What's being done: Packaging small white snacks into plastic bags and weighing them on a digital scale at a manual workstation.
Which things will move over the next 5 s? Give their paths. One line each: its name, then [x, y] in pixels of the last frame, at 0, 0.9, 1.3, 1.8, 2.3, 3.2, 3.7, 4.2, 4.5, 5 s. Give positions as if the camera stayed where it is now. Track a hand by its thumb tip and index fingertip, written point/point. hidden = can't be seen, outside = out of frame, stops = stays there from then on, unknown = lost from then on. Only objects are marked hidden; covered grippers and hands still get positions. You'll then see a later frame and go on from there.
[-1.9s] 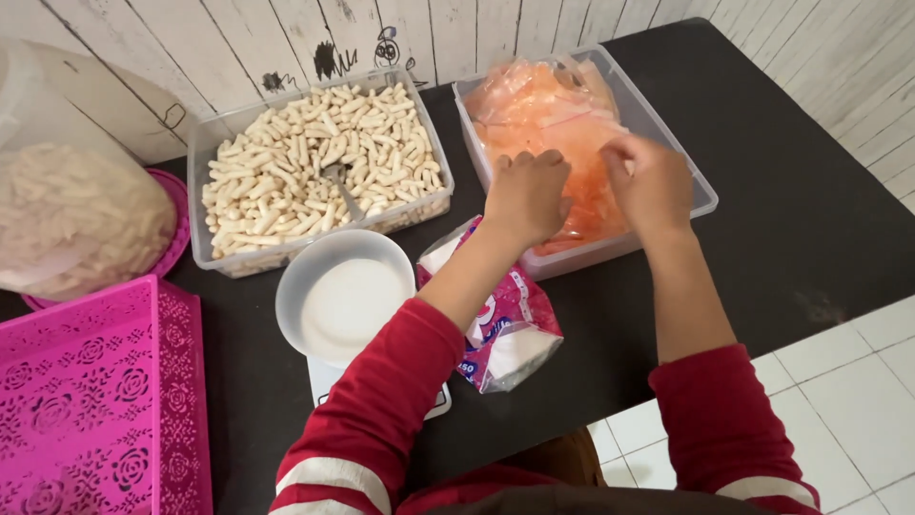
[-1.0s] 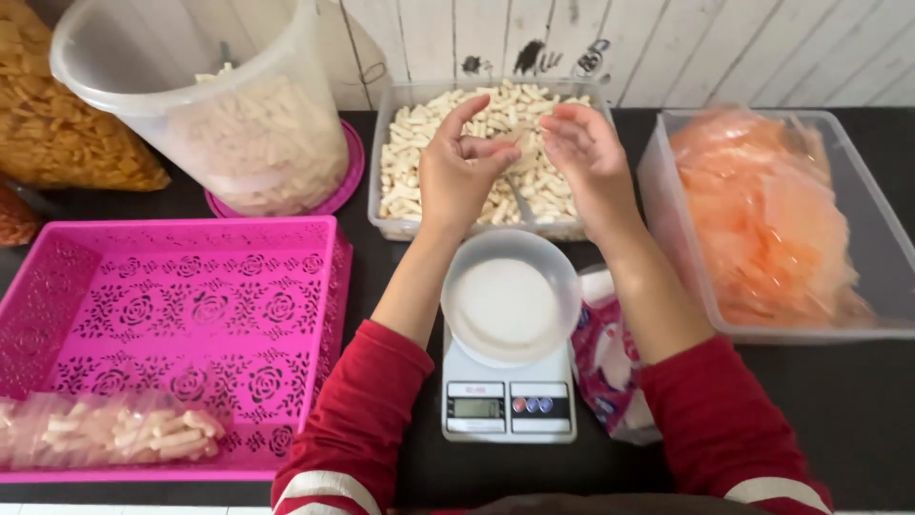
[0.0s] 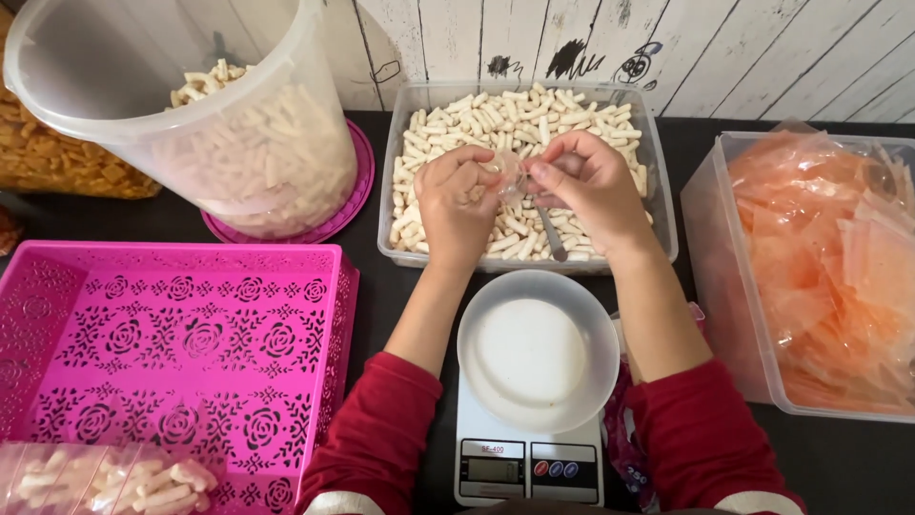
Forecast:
small clear plastic bag: [510, 177] [488, 179] [483, 160] [486, 163] [484, 166] [483, 168] [490, 172] [500, 181] [510, 183] [491, 167]
metal spoon: [548, 225] [548, 225] [543, 214] [551, 174] [556, 179] [551, 181] [623, 138] [598, 152] [577, 155] [602, 116]
left hand: [509, 178]/[499, 183] [525, 192]/[498, 148] [509, 172]/[476, 134] [515, 176]/[482, 134] [517, 183]/[482, 139] [515, 183]/[477, 137] [522, 190]/[488, 142] [534, 204]/[506, 143] [541, 198]/[514, 145] [512, 178]/[478, 135]
right hand: [534, 166]/[547, 160] [576, 218]/[541, 215] [564, 254]/[542, 241] [563, 194]/[553, 181] [594, 145]/[580, 160] [590, 153]/[574, 161] [706, 118]/[684, 121] [666, 114]/[640, 130] [624, 120]/[600, 135] [716, 106]/[685, 104]

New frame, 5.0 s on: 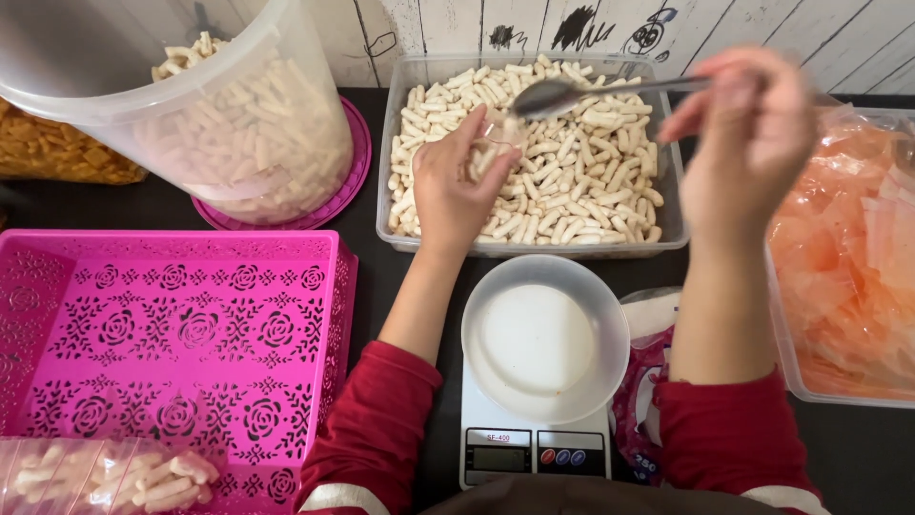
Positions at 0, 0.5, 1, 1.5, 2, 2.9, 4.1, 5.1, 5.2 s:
small clear plastic bag: [493, 146] [488, 145] [490, 146] [511, 156] [497, 146] [495, 152] [528, 164] [552, 224] [553, 242]
metal spoon: [615, 89] [567, 160] [596, 136] [622, 121] [615, 101] [560, 156] [560, 208] stops
left hand: [516, 157]/[479, 112] [515, 158]/[473, 112] [522, 160]/[476, 109] [540, 179]/[508, 118] [524, 164]/[484, 110] [532, 160]/[487, 106] [534, 148]/[532, 140] [546, 185]/[542, 185] [539, 213]/[541, 214]
right hand: [745, 74]/[707, 74] [610, 127]/[593, 137] [681, 106]/[664, 112] [709, 73]/[677, 94] [726, 92]/[703, 89] [570, 166]/[563, 153] [539, 145]/[541, 144] [582, 190]/[579, 185] [581, 213]/[576, 210]

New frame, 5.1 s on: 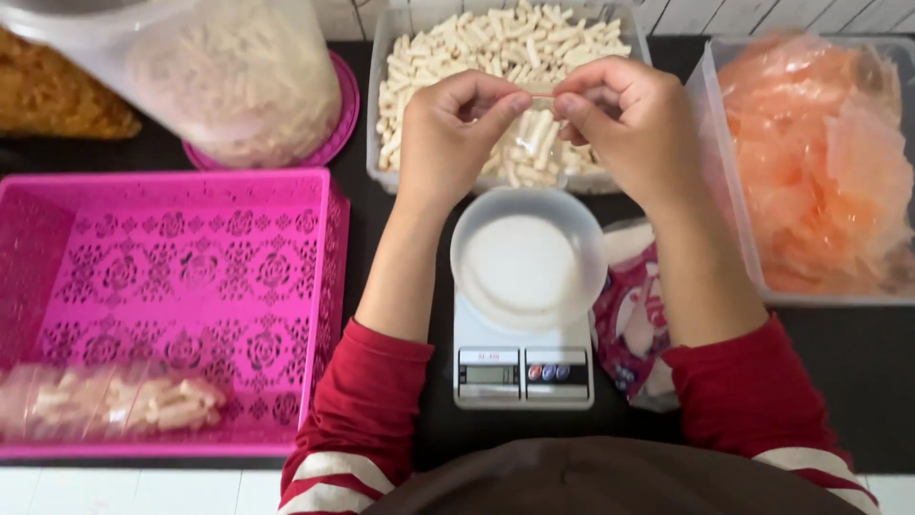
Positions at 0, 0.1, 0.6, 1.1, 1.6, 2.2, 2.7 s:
small clear plastic bag: [533, 140] [536, 161] [524, 223] [524, 223] [524, 223] [521, 214] [348, 282]
left hand: [526, 99]/[523, 101] [520, 129]/[523, 132] [471, 174]/[437, 139] [454, 210]/[427, 178] [492, 190]/[479, 182] [495, 194]/[493, 188] [342, 280]/[337, 282]
right hand: [560, 103]/[558, 99] [560, 129]/[556, 128] [608, 180]/[621, 141] [612, 214]/[619, 188] [615, 211]/[614, 189] [564, 193]/[570, 160] [373, 252]/[365, 245]

